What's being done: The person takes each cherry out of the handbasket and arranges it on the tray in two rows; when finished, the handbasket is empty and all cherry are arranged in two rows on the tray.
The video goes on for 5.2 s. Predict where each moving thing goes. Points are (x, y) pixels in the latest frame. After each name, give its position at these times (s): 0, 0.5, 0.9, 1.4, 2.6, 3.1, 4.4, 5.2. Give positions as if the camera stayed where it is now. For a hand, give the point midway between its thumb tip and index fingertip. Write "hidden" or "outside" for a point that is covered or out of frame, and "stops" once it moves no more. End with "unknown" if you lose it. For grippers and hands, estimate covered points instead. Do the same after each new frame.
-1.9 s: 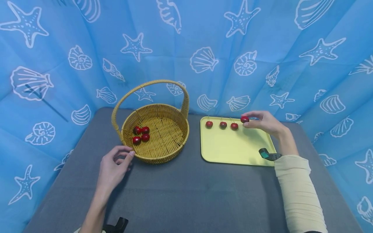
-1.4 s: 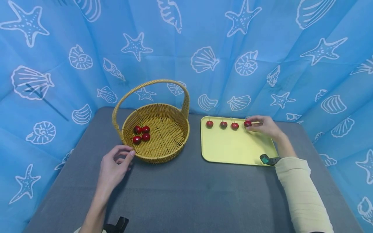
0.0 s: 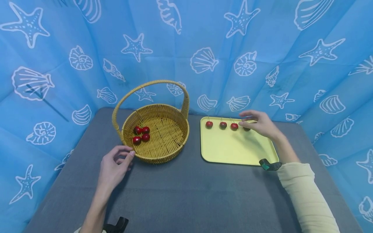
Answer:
red cherry: (146, 130) (146, 130) (146, 130) (146, 130) (146, 130) (146, 130) (149, 129) (158, 125)
right hand: (243, 119) (227, 119) (212, 122) (189, 127) (151, 123) (150, 121) (151, 130) (160, 127)

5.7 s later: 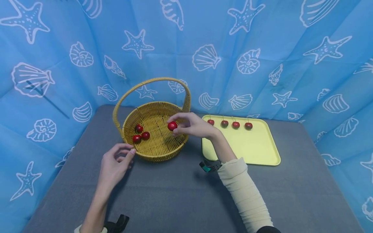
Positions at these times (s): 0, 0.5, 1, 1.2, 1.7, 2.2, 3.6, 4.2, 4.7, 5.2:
red cherry: (173, 126) (208, 125) (241, 119) (246, 120) (233, 124) (213, 132) (210, 137) stops
right hand: (175, 127) (210, 127) (242, 120) (247, 120) (236, 125) (216, 133) (218, 135) (203, 129) (179, 126) (157, 123)

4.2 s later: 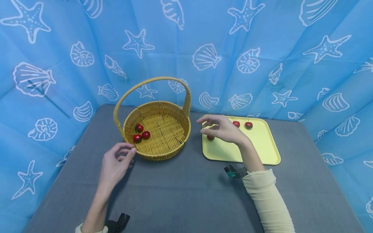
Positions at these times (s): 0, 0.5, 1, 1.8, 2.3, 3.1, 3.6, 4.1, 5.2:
red cherry: (146, 135) (146, 135) (146, 135) (146, 135) (146, 135) (150, 129) (162, 126) (187, 125) (225, 136)
right hand: (203, 128) (179, 125) (158, 122) (153, 124) (152, 133) (152, 129) (163, 127) (188, 128) (227, 138)

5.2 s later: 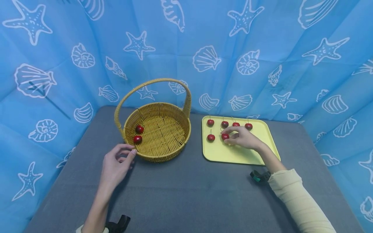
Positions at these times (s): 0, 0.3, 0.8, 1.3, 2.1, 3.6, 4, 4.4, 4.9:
right hand: (227, 139) (227, 139) (230, 137) (218, 131) (182, 126) (146, 119) (145, 123) (144, 127) (141, 134)

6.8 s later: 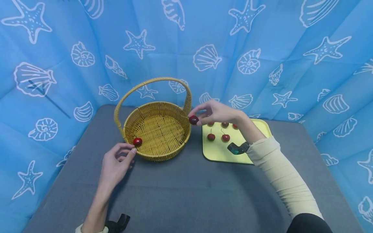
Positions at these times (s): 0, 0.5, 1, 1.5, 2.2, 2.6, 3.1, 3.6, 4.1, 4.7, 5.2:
dark red cherry: (194, 120) (225, 125) (237, 134) (238, 137) stops
right hand: (197, 121) (228, 127) (239, 137) (241, 138) (237, 131) (226, 129) (202, 127) (172, 126) (153, 124) (143, 128) (141, 137)

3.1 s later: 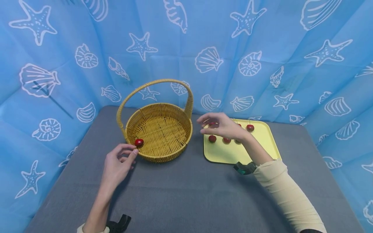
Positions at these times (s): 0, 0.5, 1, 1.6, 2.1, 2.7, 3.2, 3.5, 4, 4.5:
red cherry: (139, 142) (139, 142) (139, 142) (139, 142) (139, 142) (139, 144) (146, 134) (169, 128) (218, 128) (244, 134)
left hand: (140, 149) (141, 149) (140, 148) (140, 148) (140, 148) (140, 148) (140, 148) (141, 148) (141, 150) (126, 153)
right hand: (203, 128) (174, 127) (154, 125) (144, 128) (143, 138) (143, 144) (149, 136) (171, 130) (221, 130) (246, 136)

